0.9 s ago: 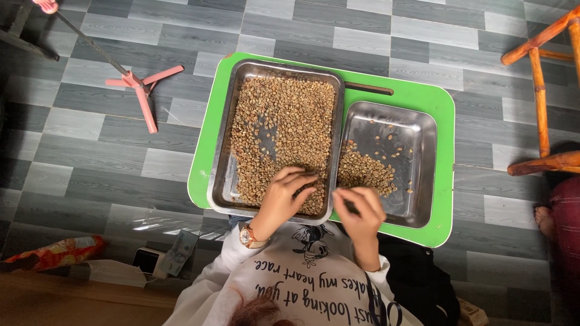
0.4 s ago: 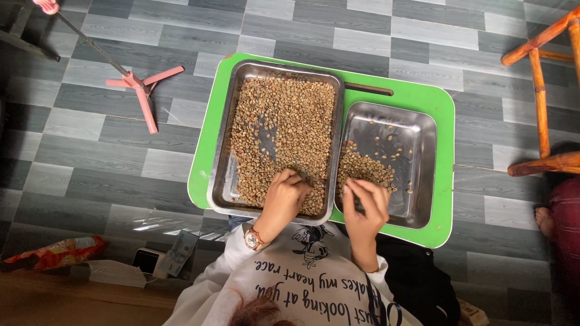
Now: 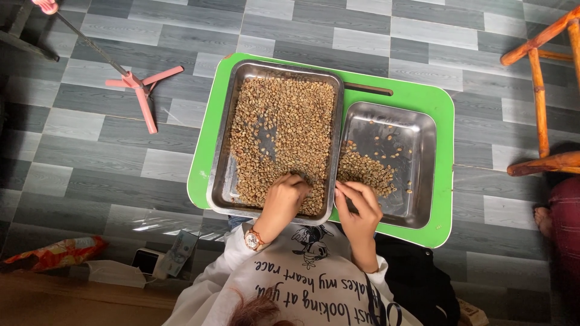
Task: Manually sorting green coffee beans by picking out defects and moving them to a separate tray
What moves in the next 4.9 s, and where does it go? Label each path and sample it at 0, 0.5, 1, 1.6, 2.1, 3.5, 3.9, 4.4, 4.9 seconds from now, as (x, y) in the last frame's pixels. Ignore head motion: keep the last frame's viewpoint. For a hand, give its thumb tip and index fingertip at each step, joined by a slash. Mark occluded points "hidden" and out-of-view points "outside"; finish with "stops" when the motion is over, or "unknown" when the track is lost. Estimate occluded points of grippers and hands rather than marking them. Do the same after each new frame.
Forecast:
green coffee bean: hidden (313, 190) (306, 194) (313, 189) (325, 192) hidden hidden hidden hidden
green coffee bean: hidden hidden hidden hidden hidden (305, 196) (308, 193) (335, 185) hidden
left hand: (309, 189)/(311, 190) (313, 197)/(315, 188) (308, 200)/(317, 183) (300, 201)/(317, 169) (310, 193)/(320, 181) (310, 202)/(301, 194) (307, 198)/(308, 192) (307, 193)/(308, 181) (306, 191)/(307, 192)
right hand: (338, 188)/(337, 183) (313, 199)/(312, 191) (307, 200)/(306, 193) (313, 189)/(310, 190) (329, 196)/(326, 192) (308, 203)/(307, 194) (308, 200)/(309, 194) (337, 186)/(338, 184) (348, 182)/(352, 172)

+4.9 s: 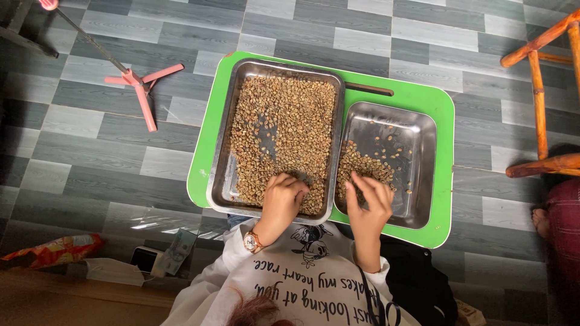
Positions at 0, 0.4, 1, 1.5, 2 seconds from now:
left hand: (306, 191)/(307, 193) (310, 198)/(308, 188) (308, 191)/(315, 174) (307, 188)/(315, 160) (310, 197)/(310, 186)
right hand: (349, 183)/(352, 173) (309, 202)/(309, 191) (311, 192)/(309, 189) (311, 194)/(308, 191) (359, 180)/(362, 168)

